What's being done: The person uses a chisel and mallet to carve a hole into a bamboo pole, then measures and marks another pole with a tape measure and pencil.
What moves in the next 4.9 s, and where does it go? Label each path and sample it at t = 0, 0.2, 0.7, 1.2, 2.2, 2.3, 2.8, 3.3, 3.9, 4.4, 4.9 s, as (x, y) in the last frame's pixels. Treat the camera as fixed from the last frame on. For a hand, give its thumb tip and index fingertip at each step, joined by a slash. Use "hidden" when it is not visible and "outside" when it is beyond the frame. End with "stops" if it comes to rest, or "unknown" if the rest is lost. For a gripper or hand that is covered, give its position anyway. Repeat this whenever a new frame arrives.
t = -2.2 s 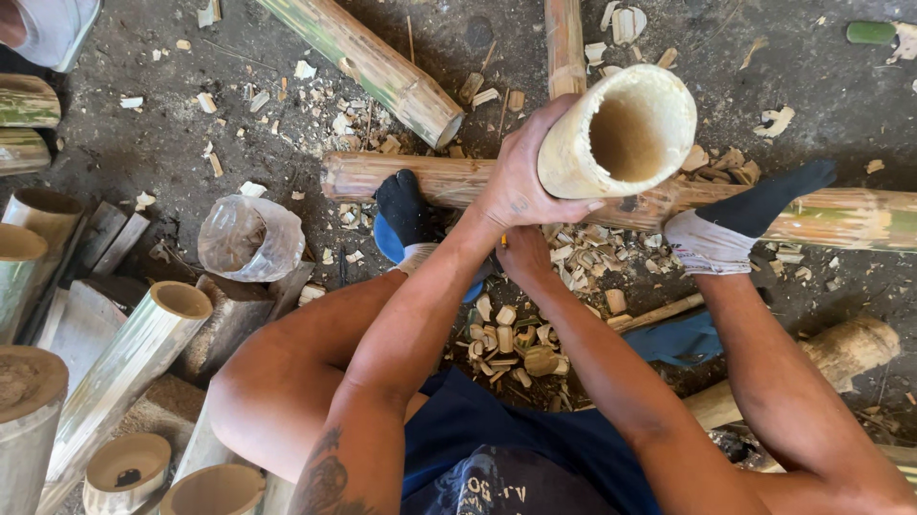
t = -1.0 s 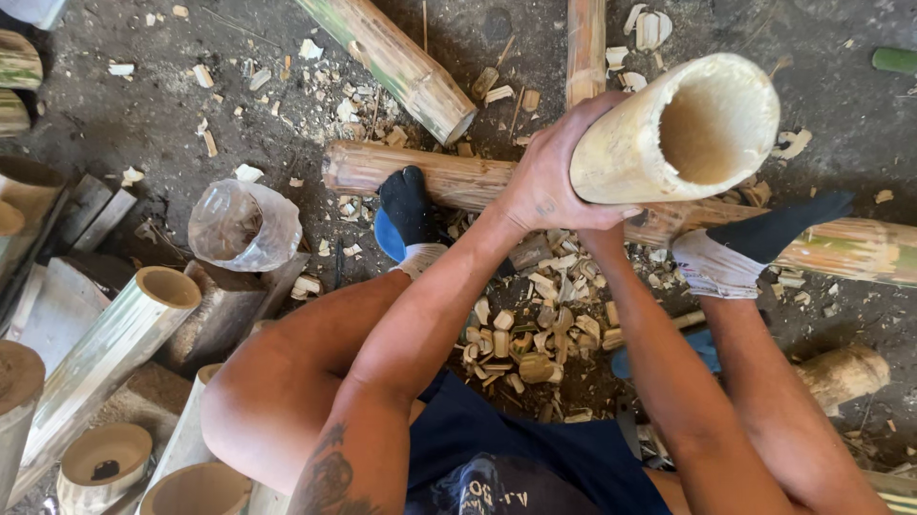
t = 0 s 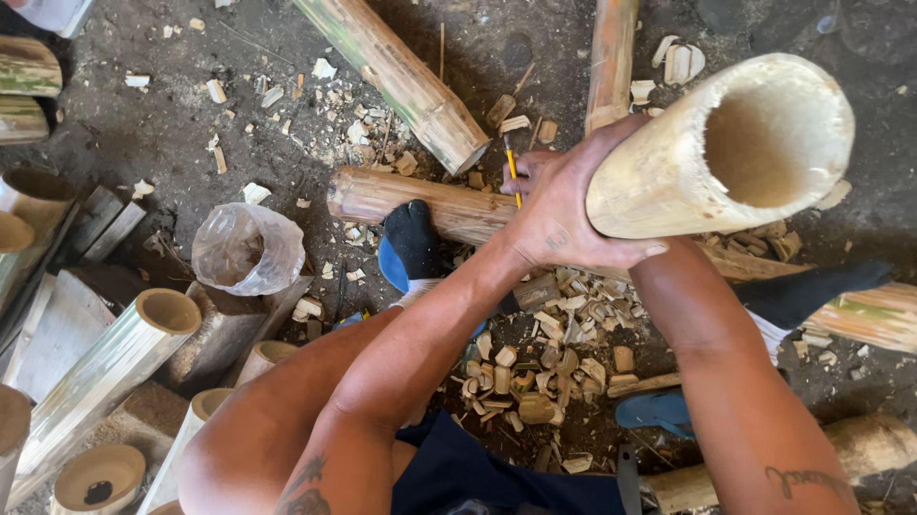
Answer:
short yellow bamboo tube: (709, 157) (694, 147) (652, 109) (639, 109) (545, 74) (553, 55) stops
yellow pencil: (513, 172) (545, 144) (573, 170) (602, 197) (570, 315) (573, 318) (553, 316) (561, 310) (572, 302) stops
long peeled bamboo pole: (638, 257) (638, 257) (638, 257) (638, 257) (638, 257) (638, 257) (638, 257) (638, 257) (669, 252) (658, 246) (651, 253)
left hand: (653, 248)/(643, 117) (658, 246)/(643, 113) (672, 197)/(652, 87) (668, 180)/(652, 68) (567, 142)/(517, 137) (561, 161)/(522, 131) (563, 273)/(558, 250) (559, 275)/(555, 254) (535, 253)/(539, 213) (503, 215)/(511, 177) (504, 234)/(517, 188)
right hand: (528, 152)/(525, 139) (545, 156)/(542, 140) (579, 178)/(579, 157) (587, 200)/(577, 209) (573, 297)/(579, 294) (567, 301)/(572, 298) (553, 313)/(557, 298) (549, 313)/(551, 301) (562, 278)/(572, 239) (597, 267)/(606, 199) (597, 273)/(604, 211)

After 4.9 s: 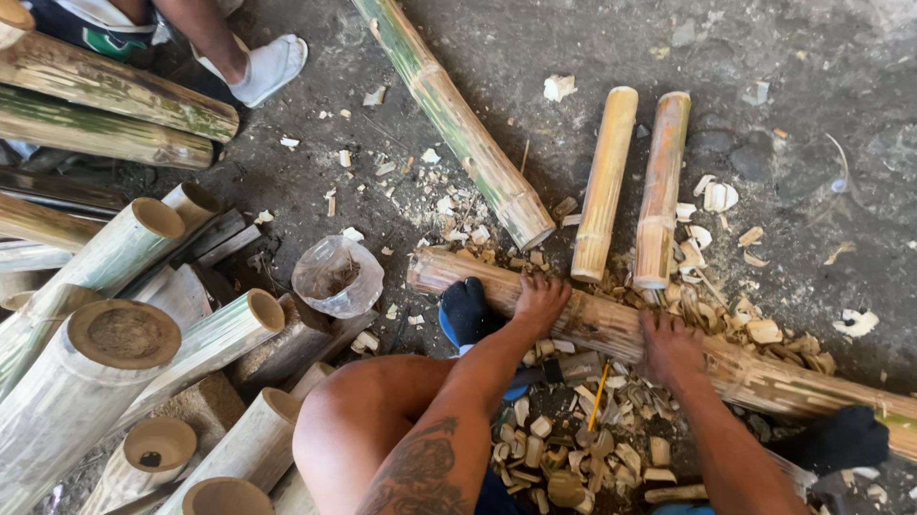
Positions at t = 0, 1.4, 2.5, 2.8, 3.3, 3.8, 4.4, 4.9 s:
wooden-handled chisel: (572, 368) (741, 434) (620, 297) (582, 285) (563, 267) (575, 286) (577, 289) (579, 270)
hammer with wooden handle: (678, 494) hidden (664, 483) (652, 447) (666, 356) (634, 342) stops
long peeled bamboo pole: (688, 360) (711, 355) stops
left hand: (547, 322)/(565, 283) (721, 447)/(734, 411) (634, 304)/(615, 284) (603, 284)/(588, 273) (582, 275)/(564, 265) (580, 301)/(564, 275) (579, 303)/(564, 272) (591, 273)/(573, 269)
right hand: (634, 372)/(644, 315) (749, 481)/(769, 494) (648, 428)/(635, 441) (682, 385)/(669, 405) (661, 323)/(654, 332) (627, 341)/(625, 349) (626, 339)/(631, 349) (624, 339)/(632, 349)

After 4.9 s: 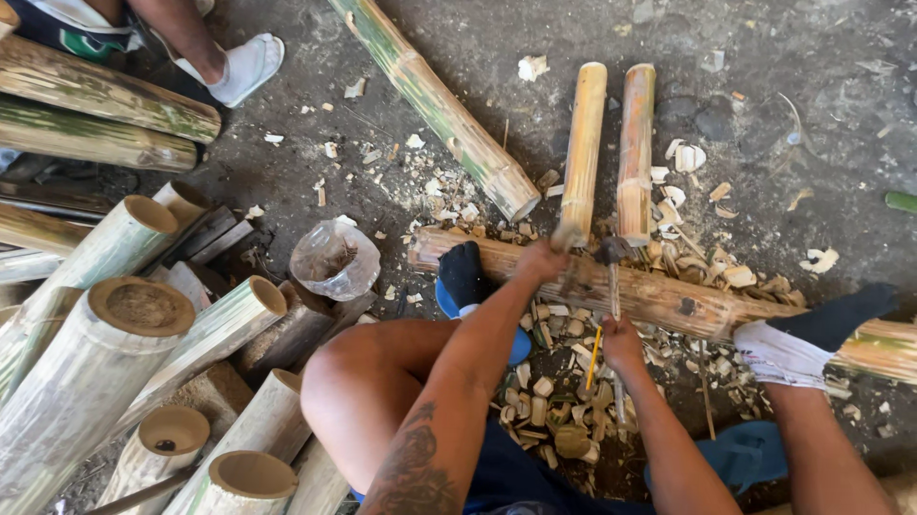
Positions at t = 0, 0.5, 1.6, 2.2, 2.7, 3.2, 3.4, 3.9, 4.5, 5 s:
wooden-handled chisel: (559, 243) (552, 209) (652, 235) (659, 248) (665, 252) (669, 270) (666, 266) (675, 272) (679, 277) (680, 284)
hammer with wooden handle: (615, 308) (621, 314) (647, 339) (739, 324) (730, 325) (707, 343) (714, 336) (721, 346) (756, 344) (791, 363)
left hand: (569, 249)/(552, 248) (574, 206)/(557, 188) (664, 259)/(664, 225) (666, 282)/(671, 230) (664, 279)/(662, 224) (674, 305)/(679, 245) (664, 297)/(681, 254) (673, 299)/(685, 266) (673, 299)/(680, 264) (674, 310)/(684, 280)
right hand: (603, 310)/(610, 320) (612, 320)/(615, 329) (636, 340)/(643, 339) (726, 334)/(736, 331) (713, 340)/(723, 332) (695, 336)/(707, 325) (704, 323)/(717, 318) (709, 332)/(713, 329) (747, 332)/(755, 327) (786, 351)/(790, 346)

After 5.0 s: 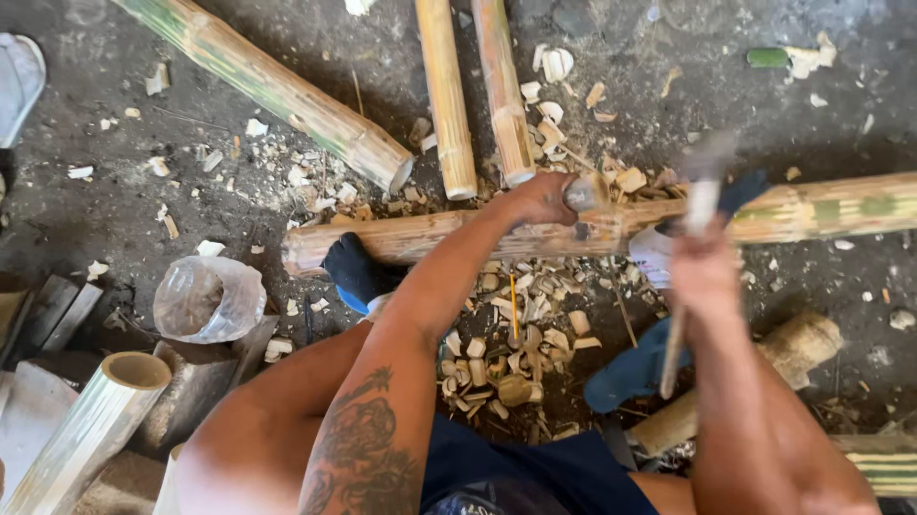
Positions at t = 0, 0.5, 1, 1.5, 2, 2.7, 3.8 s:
wooden-handled chisel: (577, 195) (579, 200) (573, 198) (573, 195) (569, 215) (564, 201) (404, 161)
hammer with wooden handle: (692, 243) (742, 246) (761, 239) (625, 253) (611, 241) (547, 185) (603, 269)
left hand: (577, 224)/(581, 188) (575, 224)/(580, 181) (570, 218)/(580, 173) (576, 222)/(577, 176) (577, 238)/(577, 190) (575, 221)/(576, 179) (426, 148)/(414, 138)
right hand: (685, 233)/(688, 226) (750, 234)/(742, 229) (757, 227)/(759, 216) (617, 251)/(621, 240) (593, 224)/(597, 217) (555, 217)/(562, 200) (580, 257)/(584, 249)

